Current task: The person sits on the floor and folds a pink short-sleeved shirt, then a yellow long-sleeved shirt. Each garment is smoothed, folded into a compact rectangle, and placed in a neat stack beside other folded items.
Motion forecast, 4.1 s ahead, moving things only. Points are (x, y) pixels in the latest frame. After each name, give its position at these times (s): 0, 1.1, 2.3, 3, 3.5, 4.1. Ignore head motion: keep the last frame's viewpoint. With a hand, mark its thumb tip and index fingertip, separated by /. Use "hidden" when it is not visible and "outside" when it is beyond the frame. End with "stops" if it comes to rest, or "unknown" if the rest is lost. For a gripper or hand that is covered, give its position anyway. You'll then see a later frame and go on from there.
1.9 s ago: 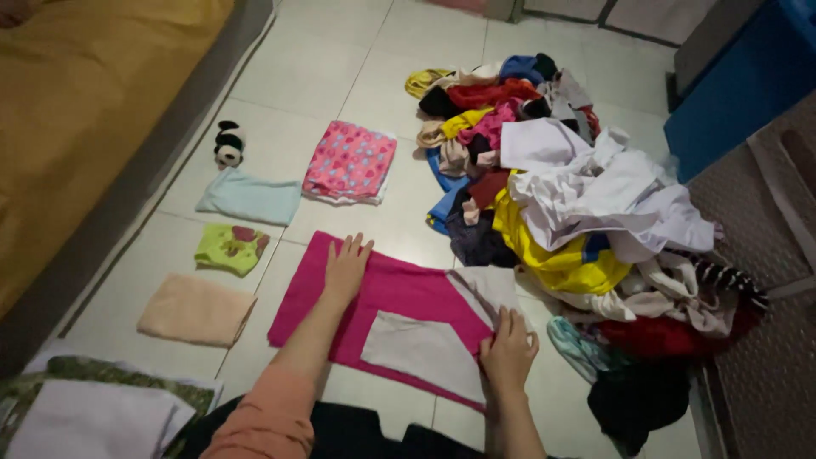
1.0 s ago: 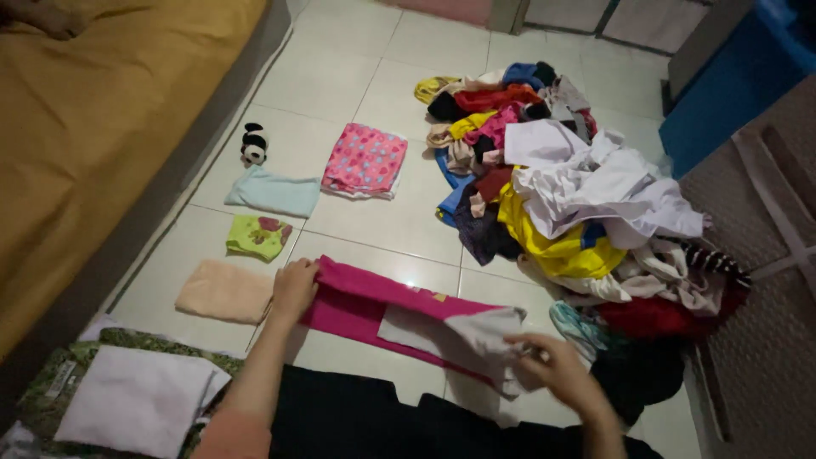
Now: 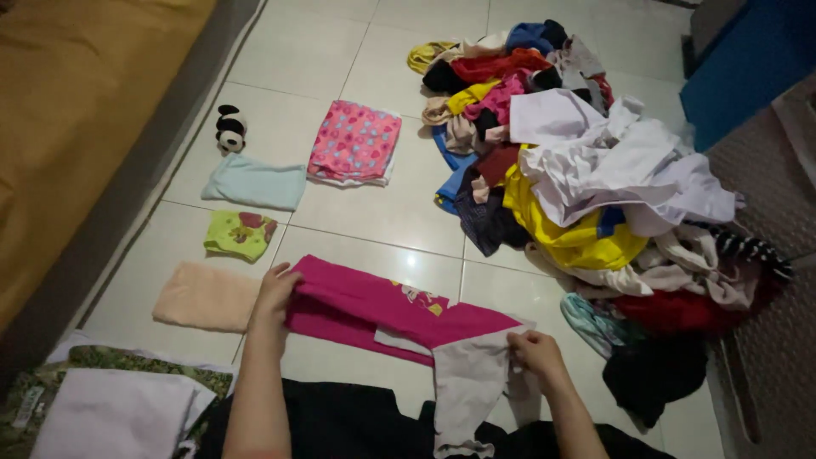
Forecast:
left hand: (301, 273)/(291, 260) (318, 254)/(320, 245) (324, 267)/(329, 251) (314, 257)/(316, 245) (317, 259)/(320, 246) (391, 280)/(394, 257)
right hand: (511, 334)/(513, 346) (519, 294)/(516, 298) (515, 319)/(511, 319) (522, 299)/(527, 301) (519, 309)/(525, 311) (458, 314)/(460, 283)

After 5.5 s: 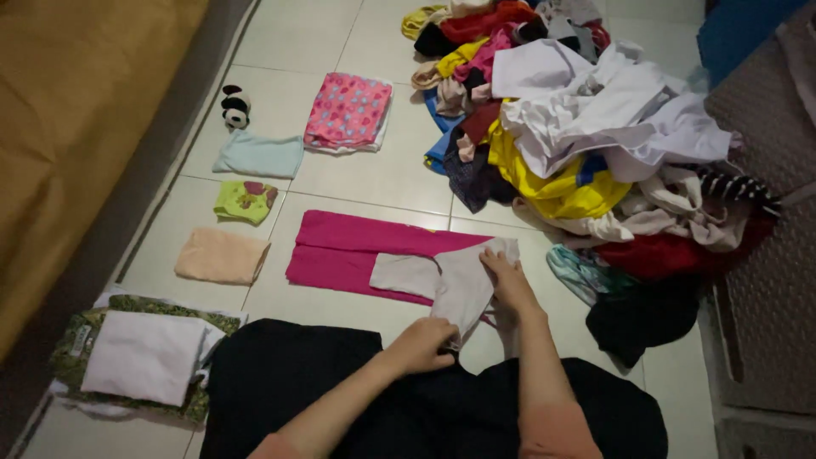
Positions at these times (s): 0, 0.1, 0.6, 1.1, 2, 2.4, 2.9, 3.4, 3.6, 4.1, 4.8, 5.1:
pink shirt with gray sleeves and rainbow print: (402, 261) (404, 262) (403, 270) (407, 265) (412, 261) (407, 267) (402, 268) (403, 262) (406, 262) (403, 258) (383, 260) (391, 268)
left hand: (448, 358)/(451, 342) (442, 354)/(448, 341) (434, 293)/(433, 285) (388, 245)/(398, 243) (412, 249)/(407, 225) (420, 262)/(412, 235) (339, 254)/(311, 231) (325, 241)/(303, 248) (324, 240)/(314, 239) (326, 232)/(330, 222) (415, 262)/(417, 241) (350, 229)/(351, 224)
right hand: (497, 295)/(482, 256) (497, 290)/(483, 257) (489, 291)/(478, 258) (477, 256)/(483, 247) (467, 246)/(466, 221) (445, 266)/(473, 238) (426, 266)/(451, 241) (375, 244)/(396, 223) (375, 244)/(396, 223) (374, 243)/(393, 221) (455, 247)/(426, 246) (434, 265)/(440, 254)

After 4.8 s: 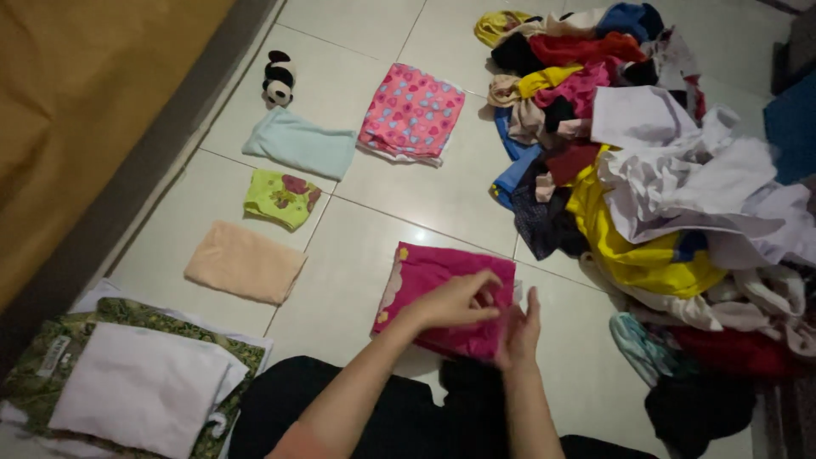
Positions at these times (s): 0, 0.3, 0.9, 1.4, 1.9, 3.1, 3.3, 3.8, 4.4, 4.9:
pink shirt with gray sleeves and rainbow print: (446, 296) (451, 304) (457, 300) (457, 300) (465, 306) (459, 314) (457, 308) (456, 312) (455, 316) (461, 303)
left hand: (497, 314)/(499, 287) (420, 256)/(419, 249) (433, 285)/(425, 259) (446, 299)/(431, 250) (435, 290)/(430, 258) (453, 331)/(428, 265) (451, 310)/(425, 259) (447, 306)/(440, 274) (421, 291)/(398, 261) (445, 312)/(473, 285)
right hand: (532, 296)/(492, 285) (494, 306)/(498, 291) (484, 301)/(503, 273) (463, 297)/(493, 270) (505, 316)/(525, 311) (472, 301)/(503, 278) (477, 297)/(514, 277) (452, 311)/(478, 285) (476, 320)/(509, 298) (525, 268)/(480, 273)

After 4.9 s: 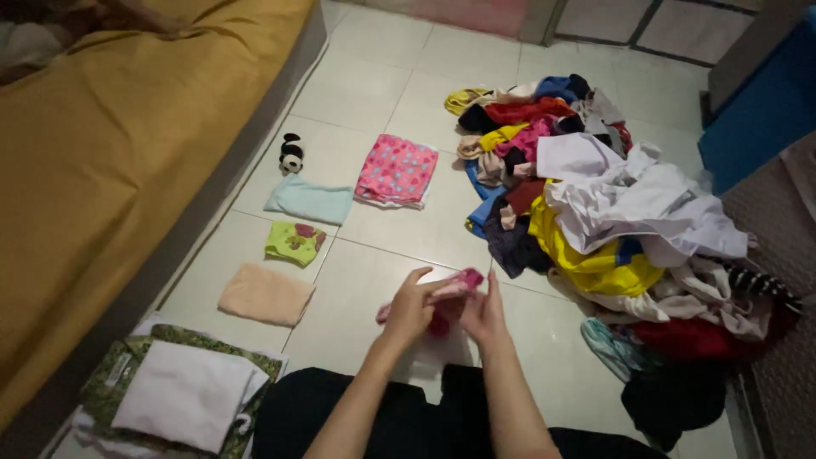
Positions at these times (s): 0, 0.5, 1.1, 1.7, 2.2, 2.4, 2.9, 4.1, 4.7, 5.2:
pink shirt with gray sleeves and rainbow print: (440, 301) (418, 279) (418, 304) (422, 310) (421, 306) (419, 296) (424, 303) (308, 309) (216, 388) (200, 396)
left hand: (425, 306)/(445, 282) (400, 324)/(398, 305) (387, 322)/(376, 317) (392, 273)/(395, 273) (392, 267)/(384, 258) (401, 267)/(394, 252) (421, 294)/(414, 265) (277, 330)/(253, 311) (179, 433)/(161, 431) (157, 446)/(119, 455)
right hand: (490, 270)/(456, 279) (456, 304)/(456, 308) (451, 333)/(456, 344) (452, 282)/(456, 289) (457, 282)/(472, 276) (442, 282)/(449, 259) (429, 298)/(444, 269) (340, 313)/(334, 297) (241, 361)/(236, 355) (225, 354)/(219, 332)

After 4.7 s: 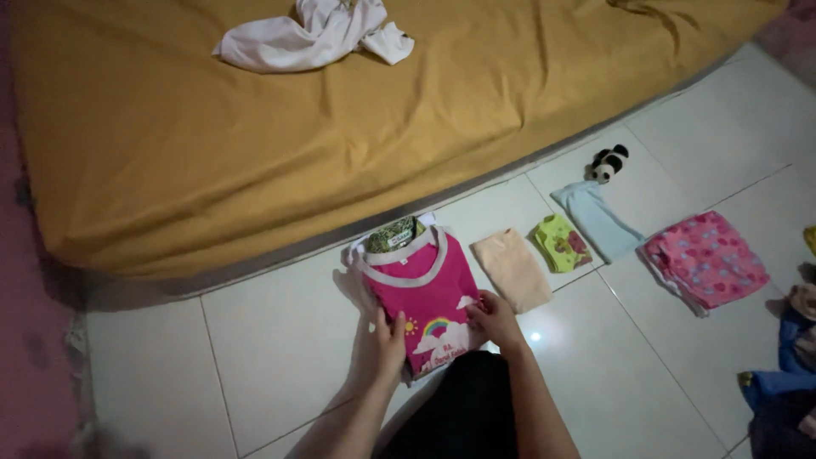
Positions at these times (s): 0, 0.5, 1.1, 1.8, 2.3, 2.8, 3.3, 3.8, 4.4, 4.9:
left hand: (400, 313)/(386, 298) (403, 318)/(377, 298) (435, 313)/(421, 282) (457, 321)/(432, 285) (508, 338)/(495, 297) outside outside outside outside (572, 448)/(576, 443)
right hand: (468, 305)/(465, 296) (479, 297)/(487, 277) (436, 317)/(435, 283) (479, 321)/(489, 295) (600, 402)/(643, 375) outside outside outside outside outside

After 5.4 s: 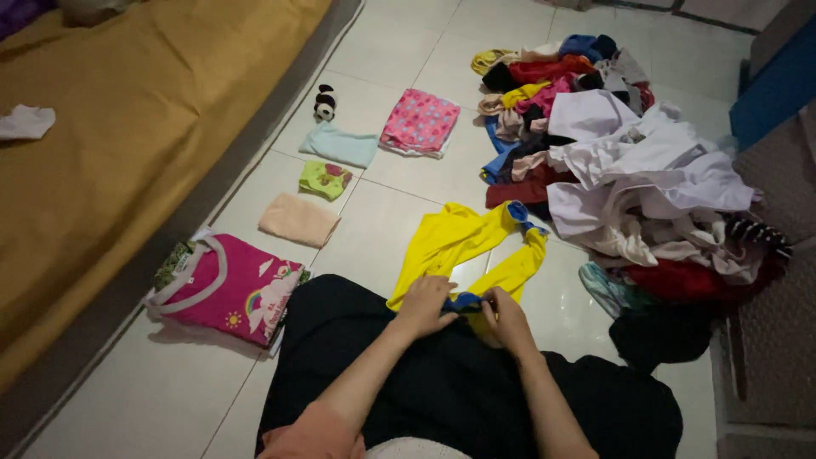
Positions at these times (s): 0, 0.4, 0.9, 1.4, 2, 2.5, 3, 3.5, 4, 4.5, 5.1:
yellow garment with blue trim: (459, 255) (455, 256) (458, 261) (463, 268) (464, 278) (476, 297) (458, 286) (468, 291) (463, 266) (458, 280) (471, 283)
left hand: (454, 313)/(455, 285) (460, 301)/(457, 297) (467, 280)/(462, 277) (490, 315)/(479, 302) (485, 341)/(484, 326) (504, 398)/(506, 387) (481, 304)/(488, 284) (498, 334)/(487, 324) (382, 201)/(375, 205) (445, 243)/(442, 229) (440, 258)/(446, 241)
right hand: (482, 303)/(486, 298) (484, 306)/(490, 299) (507, 281)/(509, 287) (505, 280)/(491, 273) (485, 272)/(475, 263) (465, 285)/(472, 265) (469, 304)/(470, 285) (449, 278)/(453, 255) (603, 309)/(592, 298) (513, 283)/(530, 259) (516, 282)/(522, 271)

